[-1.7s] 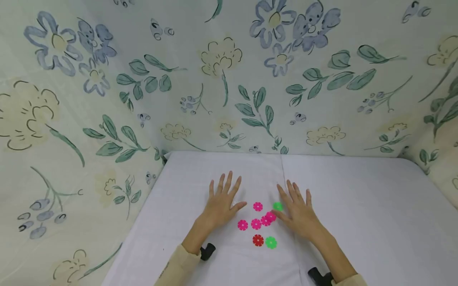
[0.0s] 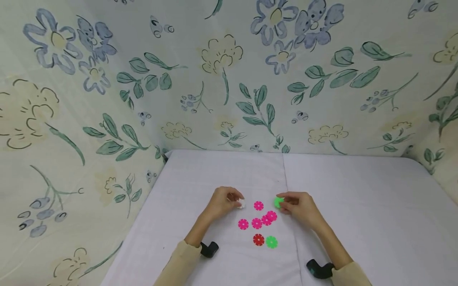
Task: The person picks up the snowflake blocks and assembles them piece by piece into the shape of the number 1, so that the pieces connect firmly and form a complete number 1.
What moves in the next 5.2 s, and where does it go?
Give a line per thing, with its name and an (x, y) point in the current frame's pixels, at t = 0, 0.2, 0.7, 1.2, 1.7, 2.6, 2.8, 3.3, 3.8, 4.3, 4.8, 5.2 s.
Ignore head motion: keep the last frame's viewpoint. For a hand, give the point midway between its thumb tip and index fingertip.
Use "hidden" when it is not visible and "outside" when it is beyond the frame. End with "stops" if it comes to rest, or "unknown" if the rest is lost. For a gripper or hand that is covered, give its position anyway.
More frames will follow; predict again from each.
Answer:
white snowflake block: (240, 203) (241, 203) (248, 198) (248, 196) (249, 197) (250, 196) (250, 195) (250, 197) (246, 197) stops
green snowflake block: (278, 203) (273, 200) (264, 198) (262, 196) (262, 195) (260, 195) (259, 195) (258, 195) (254, 197) stops
left hand: (246, 202) (246, 203) (256, 200) (255, 199) (256, 199) (257, 197) (256, 198) (261, 197) (259, 197) (256, 199) stops
right hand: (282, 202) (277, 200) (269, 196) (267, 195) (267, 194) (265, 193) (266, 194) (266, 196) (274, 197) (277, 210) (274, 216) (275, 214)

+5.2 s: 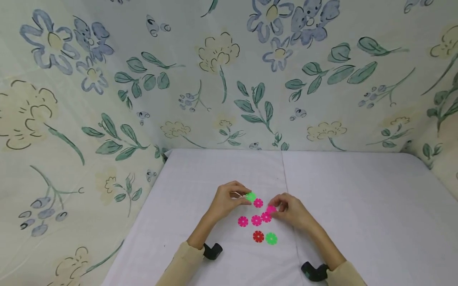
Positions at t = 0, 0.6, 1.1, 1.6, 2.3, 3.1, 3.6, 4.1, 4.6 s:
pink snowflake block: (271, 209) (272, 203) (266, 195) (264, 194) (262, 193) (260, 192) (260, 191) (261, 191) (255, 196)
right hand: (274, 210) (276, 202) (272, 194) stops

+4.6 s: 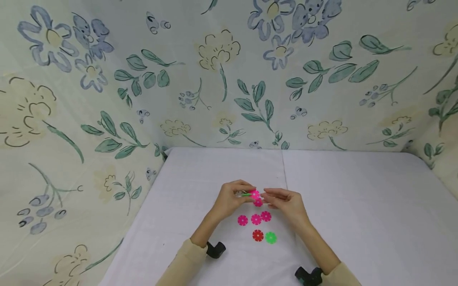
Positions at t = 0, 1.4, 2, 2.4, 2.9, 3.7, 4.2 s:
pink snowflake block: (255, 195) (248, 193) (252, 194) (254, 193) (254, 190) (254, 190) (246, 192)
pink snowflake block: (266, 216) (267, 213) (264, 191) (261, 190) (260, 188) (259, 189) (253, 191)
right hand: (269, 194) (271, 212) (270, 190) (268, 190) (268, 188) (266, 189) (262, 189)

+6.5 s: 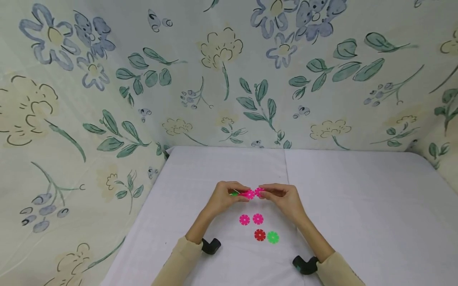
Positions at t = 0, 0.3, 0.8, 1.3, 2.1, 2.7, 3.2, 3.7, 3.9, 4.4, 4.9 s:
pink snowflake block: (259, 191) (259, 192) (258, 192) (259, 194) (259, 195) (259, 196) (255, 196) (252, 195) stops
right hand: (265, 191) (264, 192) (264, 193) (264, 195) (264, 195) (265, 194) (262, 194) (267, 205) (272, 218) (274, 236) (276, 227)

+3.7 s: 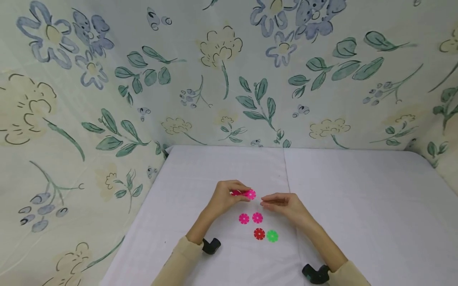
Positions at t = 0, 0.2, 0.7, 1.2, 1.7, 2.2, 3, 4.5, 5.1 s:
pink snowflake block: (243, 193) (242, 194) (241, 195) (243, 196) (246, 197) (247, 195) (247, 193) (235, 194) (231, 194)
pink snowflake block: (251, 194) (250, 194) (249, 195) (251, 197) (254, 197) (255, 196) (254, 194) (243, 194) (238, 195)
green snowflake block: (272, 236) (272, 236) (272, 236) (271, 227) (268, 200) (265, 195) (263, 192) (250, 194) (246, 195)
right hand: (267, 204) (271, 217) (274, 235) (276, 226) (273, 199) (271, 195) (270, 194) (265, 207) (263, 233)

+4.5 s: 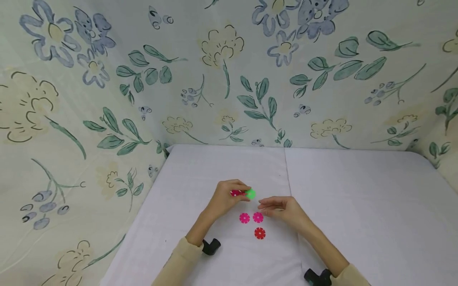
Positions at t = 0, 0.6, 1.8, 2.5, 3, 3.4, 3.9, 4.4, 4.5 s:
red snowflake block: (260, 233) (260, 233) (264, 208) (262, 195) (261, 196) (261, 195) (259, 195) (252, 193) (252, 193)
right hand: (265, 207) (263, 232) (267, 209) (267, 195) (266, 198) (266, 196) (267, 193) (268, 197) (267, 200)

